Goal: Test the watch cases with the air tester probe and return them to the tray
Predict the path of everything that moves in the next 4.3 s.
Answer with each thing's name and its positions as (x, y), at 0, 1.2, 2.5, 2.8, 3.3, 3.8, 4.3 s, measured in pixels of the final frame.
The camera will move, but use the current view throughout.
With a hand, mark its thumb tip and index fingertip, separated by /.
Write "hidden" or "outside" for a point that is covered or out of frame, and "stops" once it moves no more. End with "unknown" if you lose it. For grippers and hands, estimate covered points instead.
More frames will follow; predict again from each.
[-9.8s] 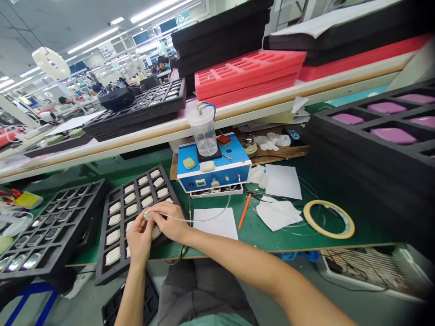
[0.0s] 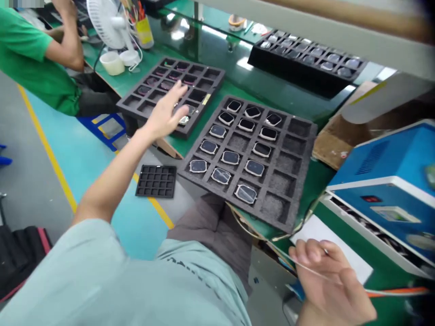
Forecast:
air tester probe with clear tube: (309, 269) (305, 244) (321, 192) (323, 194) (321, 194) (324, 193) (331, 191)
beige watch case: (246, 193) (248, 194) (288, 179) (289, 181) (288, 182) (290, 181) (287, 176)
left hand: (193, 115)/(188, 94) (237, 194)/(242, 192) (299, 185)/(291, 176) (299, 187)/(293, 178) (300, 187)/(292, 178) (300, 187)/(293, 178) (301, 183)/(288, 172)
right hand: (352, 275)/(320, 249) (329, 251)/(310, 245) (321, 202)/(326, 194) (320, 200)/(326, 193) (322, 200)/(324, 193) (320, 199)/(320, 192) (329, 195)/(325, 188)

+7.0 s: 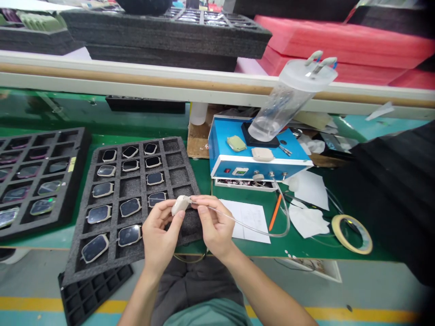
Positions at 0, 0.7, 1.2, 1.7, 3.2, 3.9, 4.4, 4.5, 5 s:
air tester probe with clear tube: (200, 204) (200, 204) (200, 204) (200, 204) (201, 206) (214, 203) (214, 200) (217, 202) (208, 206)
beige watch case: (181, 205) (181, 205) (181, 205) (181, 205) (180, 207) (195, 222) stops
beige watch case: (157, 198) (157, 198) (157, 198) (157, 198) (157, 198) (164, 201) (172, 196) (194, 199) (193, 208)
left hand: (185, 210)/(177, 204) (185, 210)/(178, 204) (186, 209)/(177, 204) (186, 209)/(177, 204) (184, 210)/(179, 204) (164, 210)/(169, 205) (172, 192)/(172, 181) (187, 199)/(180, 189) (196, 210)/(191, 200)
right hand: (200, 207)/(195, 205) (200, 206)/(194, 204) (200, 207)/(194, 204) (201, 206)/(194, 204) (204, 208)/(198, 206) (217, 207)/(208, 205) (218, 198)/(206, 196) (219, 205)/(208, 202) (208, 210)/(203, 205)

